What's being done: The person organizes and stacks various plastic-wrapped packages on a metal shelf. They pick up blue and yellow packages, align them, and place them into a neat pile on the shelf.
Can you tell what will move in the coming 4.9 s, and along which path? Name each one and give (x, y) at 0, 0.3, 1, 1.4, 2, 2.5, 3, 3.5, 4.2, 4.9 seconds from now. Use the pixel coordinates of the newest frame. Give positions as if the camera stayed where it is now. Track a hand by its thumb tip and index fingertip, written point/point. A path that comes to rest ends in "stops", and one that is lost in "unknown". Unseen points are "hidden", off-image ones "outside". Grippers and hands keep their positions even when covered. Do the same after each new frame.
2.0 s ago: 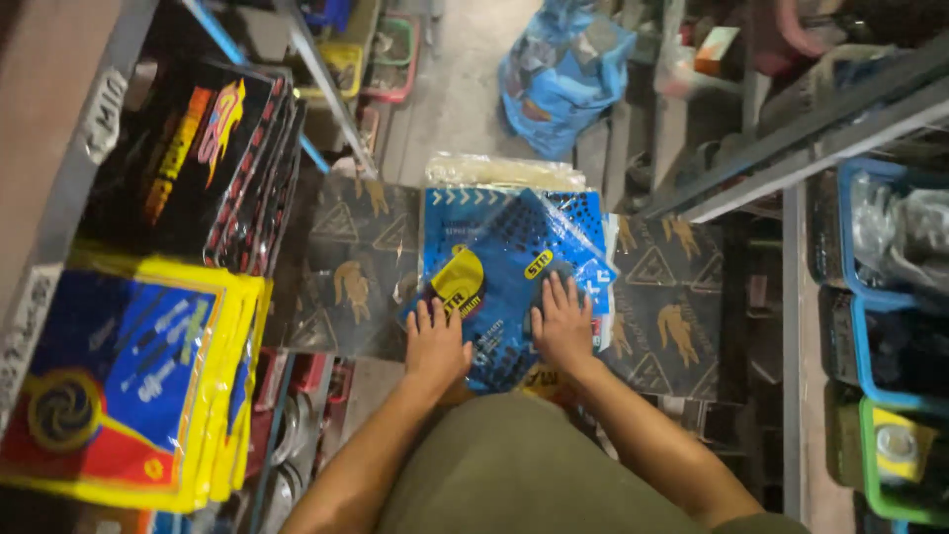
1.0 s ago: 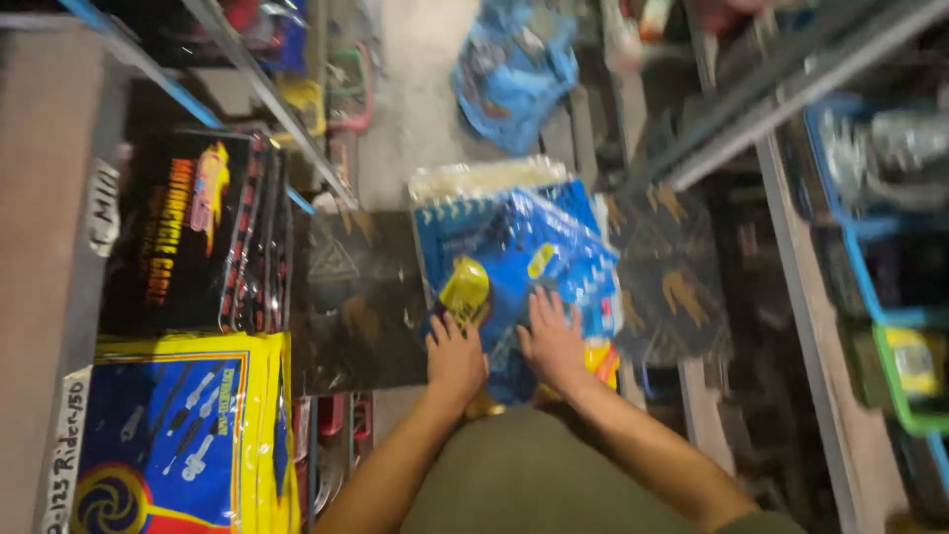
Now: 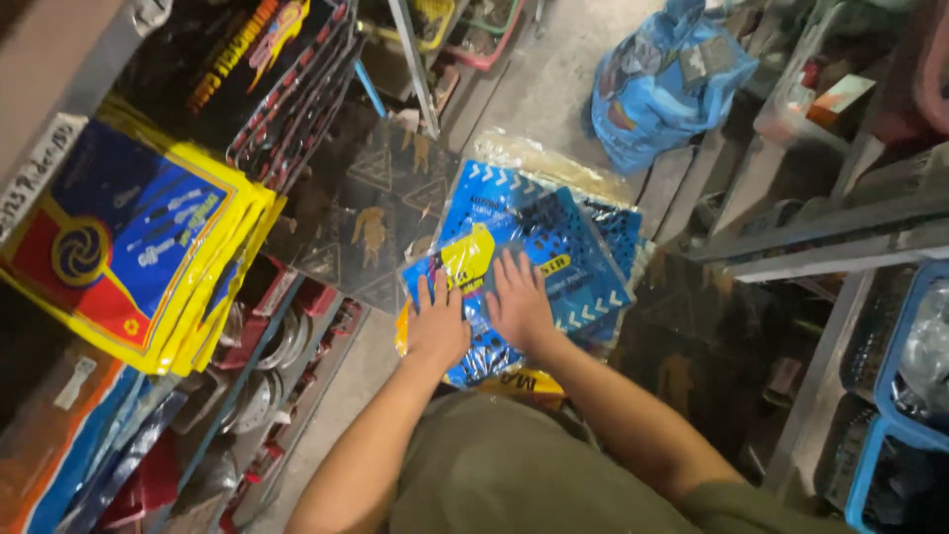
blue plastic package with yellow label: (516, 279) (503, 279) (500, 275) (498, 275) (496, 272) (505, 277) (508, 288) (508, 274) (516, 275) (509, 270)
small grey wiping cloth: (509, 267) (499, 273) (481, 244) (500, 309) (549, 262) (546, 251) (543, 255) (537, 258) (516, 297) (561, 256)
left hand: (464, 326)/(452, 291) (457, 323)/(444, 294) (436, 316)/(439, 279) (434, 306)/(435, 275) (434, 302)/(429, 272) (449, 321)/(432, 282) (458, 325)/(439, 285) (459, 329)/(446, 276) (455, 320)/(455, 277) (455, 324)/(444, 275)
right hand: (490, 295)/(496, 260) (480, 306)/(485, 273) (454, 267)/(471, 239) (466, 320)/(492, 296) (519, 278)/(543, 256) (516, 272)/(535, 244) (516, 278)/(532, 248) (505, 278)/(525, 252) (482, 309)/(513, 289) (526, 271)/(552, 247)

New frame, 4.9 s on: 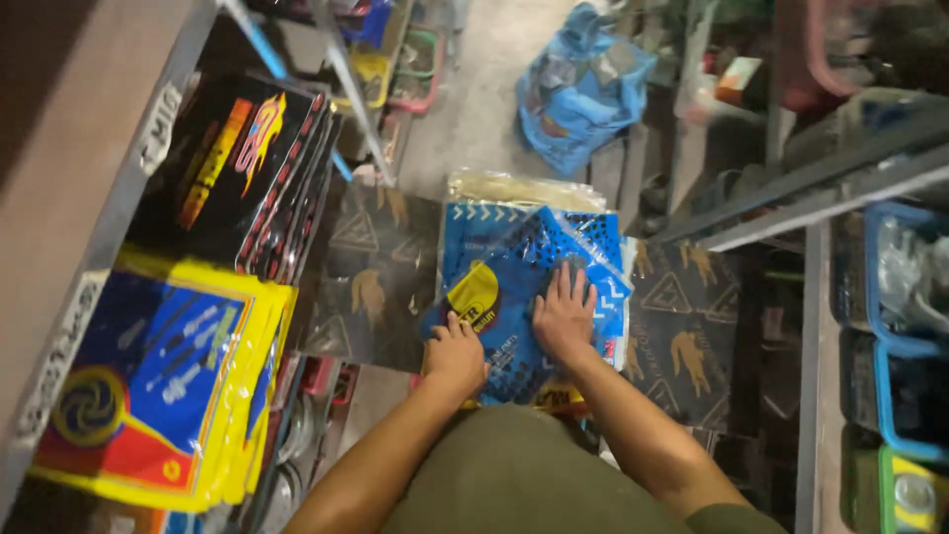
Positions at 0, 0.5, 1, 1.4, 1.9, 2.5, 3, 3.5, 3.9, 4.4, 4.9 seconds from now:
small grey wiping cloth: (568, 277) (551, 275) (551, 275) (548, 291) (546, 333) (557, 301) (554, 286) (555, 285) (551, 286) (551, 299) (554, 291)
left hand: (486, 368)/(461, 323) (498, 367)/(462, 332) (496, 373)/(462, 333) (488, 371)/(461, 324) (485, 367)/(472, 320) (493, 368)/(469, 319) (509, 375)/(471, 331) (514, 374)/(473, 334) (497, 375)/(467, 331) (488, 366)/(469, 327) (492, 368)/(470, 331)
right hand: (539, 300)/(557, 271) (530, 304)/(537, 272) (531, 306)/(538, 274) (521, 318)/(536, 287) (516, 358)/(537, 329) (531, 324)/(547, 299) (532, 312)/(541, 281) (534, 314)/(540, 282) (529, 313)/(538, 282) (525, 320)/(544, 293) (525, 309)/(545, 284)

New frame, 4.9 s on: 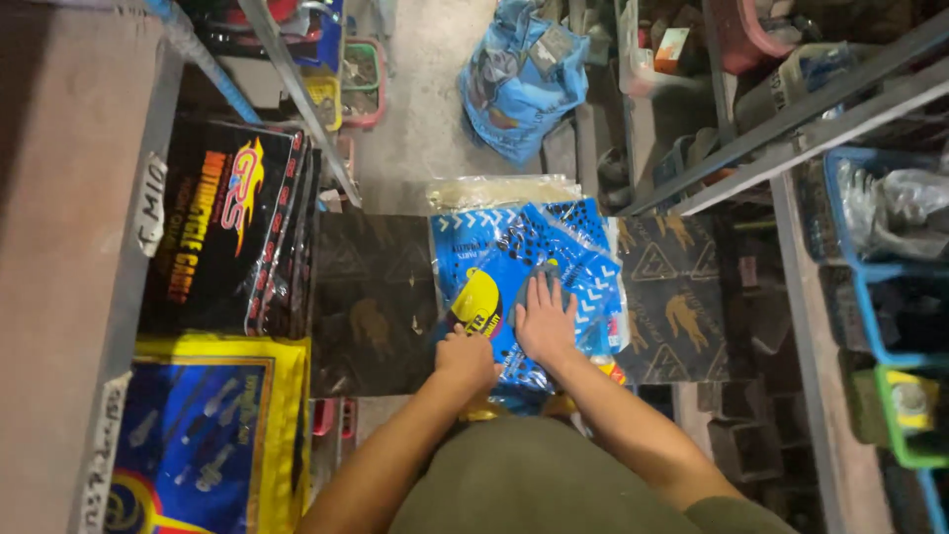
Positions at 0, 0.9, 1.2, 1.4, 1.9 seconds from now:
left hand: (499, 370)/(469, 338) (520, 361)/(480, 336) (525, 360)/(479, 325) (528, 359)/(483, 319) (515, 357)/(480, 315)

